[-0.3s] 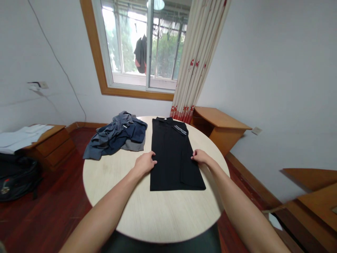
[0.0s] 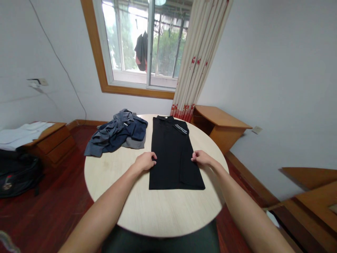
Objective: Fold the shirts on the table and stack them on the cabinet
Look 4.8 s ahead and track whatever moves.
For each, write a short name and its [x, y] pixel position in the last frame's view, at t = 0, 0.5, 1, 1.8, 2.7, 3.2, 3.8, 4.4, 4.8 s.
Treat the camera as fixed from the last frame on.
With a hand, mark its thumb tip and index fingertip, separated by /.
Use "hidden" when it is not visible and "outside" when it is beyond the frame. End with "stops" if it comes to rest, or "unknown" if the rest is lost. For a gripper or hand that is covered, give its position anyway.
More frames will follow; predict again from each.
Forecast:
black polo shirt: [172, 153] [170, 164] [170, 159] [166, 159] [167, 159] [167, 152] [166, 148] [169, 152] [170, 153]
left hand: [155, 163]/[156, 160] [161, 169]/[156, 170] [183, 184]/[186, 176] [188, 196]/[195, 198] [182, 200]/[183, 203] [173, 167]/[174, 165] [171, 168]/[172, 164] [173, 168]/[174, 165] [167, 158]/[168, 155]
right hand: [192, 161]/[195, 159] [189, 160]/[193, 163] [187, 136]/[189, 133] [179, 131]/[178, 128] [171, 133]/[173, 130] [170, 129]/[171, 126] [171, 123]/[173, 123] [176, 139]/[176, 134] [179, 151]/[177, 147]

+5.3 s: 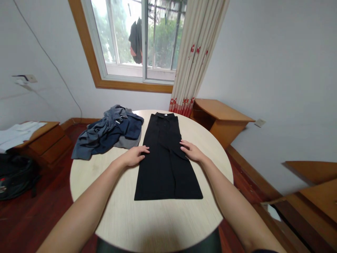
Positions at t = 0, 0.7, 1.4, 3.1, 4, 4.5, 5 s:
black polo shirt: [165, 153] [166, 153] [165, 154] [168, 154] [168, 173] stops
left hand: [146, 157]/[151, 153] [139, 177]/[154, 156] [147, 160]/[152, 160] [156, 157]/[150, 158] [151, 149]/[147, 152] [149, 147]/[146, 152] [148, 140]/[147, 141]
right hand: [180, 147]/[178, 143] [185, 151]/[181, 144] [189, 169]/[175, 162] [182, 145]/[182, 146] [181, 147]/[184, 152] [182, 148]/[182, 151] [187, 145]/[184, 143]

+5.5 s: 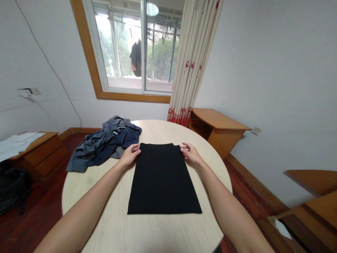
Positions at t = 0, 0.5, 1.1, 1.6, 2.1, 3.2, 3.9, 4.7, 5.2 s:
black polo shirt: [163, 179] [162, 178] [162, 177] [162, 174] [163, 175] [160, 151] [162, 157] [162, 153] [159, 159]
left hand: [142, 150]/[140, 145] [142, 154]/[142, 148] [153, 162]/[154, 152] [150, 158]/[149, 150] [143, 161]/[140, 158] [164, 170]/[164, 161] [137, 162]/[145, 156] [141, 163]/[147, 162] [146, 158]/[143, 157]
right hand: [180, 150]/[180, 145] [180, 153]/[177, 151] [169, 156]/[168, 147] [165, 154]/[167, 146] [182, 154]/[186, 158] [159, 158]/[157, 153] [184, 156]/[181, 151] [183, 159]/[181, 157] [177, 153]/[178, 152]

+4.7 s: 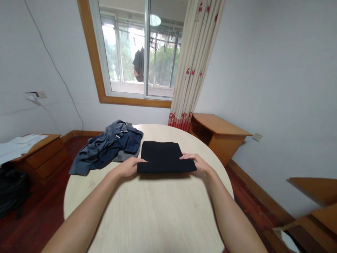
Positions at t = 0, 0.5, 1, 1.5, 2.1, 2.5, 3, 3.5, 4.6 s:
black polo shirt: [164, 157] [160, 163] [160, 162] [160, 162] [160, 162] [159, 160] [160, 163] [160, 162] [163, 172]
left hand: [142, 167]/[149, 167] [147, 162]/[144, 162] [145, 163]/[139, 153] [143, 177]/[135, 177] [145, 176]/[136, 173] [138, 172]/[131, 170] [146, 165]/[135, 170] [145, 161]/[137, 166] [146, 158]/[139, 166]
right hand: [184, 164]/[183, 162] [179, 158]/[179, 156] [179, 159]/[185, 162] [182, 170]/[191, 170] [181, 169]/[190, 168] [183, 171]/[191, 169] [181, 160]/[187, 168] [181, 159]/[187, 167] [179, 158]/[181, 165]

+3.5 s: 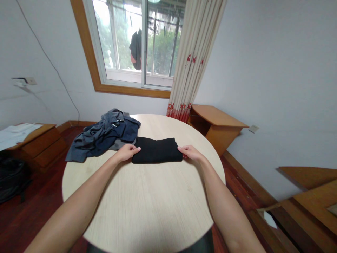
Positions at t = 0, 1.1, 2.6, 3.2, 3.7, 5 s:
black polo shirt: [157, 150] [159, 160] [157, 160] [160, 160] [162, 158] [193, 134]
left hand: [142, 149]/[134, 154] [143, 147]/[136, 154] [155, 158]/[151, 148] [159, 160]/[154, 148] [161, 178]/[159, 153] [143, 154]/[141, 148]
right hand: [178, 147]/[183, 155] [176, 146]/[178, 153] [161, 151]/[164, 145] [168, 146]/[167, 143] [170, 145]/[168, 148] [189, 140]/[191, 135]

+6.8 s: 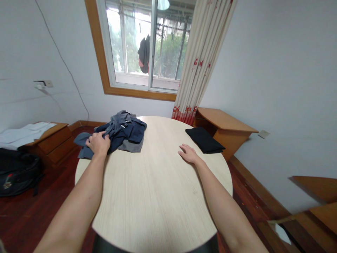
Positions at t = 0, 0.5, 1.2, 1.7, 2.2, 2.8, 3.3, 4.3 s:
gray-blue polo shirt with dark collar: [109, 129] [140, 134] [159, 164] [161, 161] [158, 164] [165, 171] [162, 171] [158, 165]
left hand: [108, 135]/[105, 133] [153, 146]/[156, 146] [146, 144]/[145, 137] [144, 143]/[146, 140] [150, 140]/[151, 145] [160, 160]/[161, 165] [159, 147]/[158, 146] [145, 139]/[144, 143]
right hand: [179, 152]/[179, 147] [174, 149]/[173, 144] [168, 151]/[166, 149] [182, 143]/[181, 141] [170, 146]/[165, 140] [167, 151]/[166, 143] [165, 150]/[161, 147] unknown

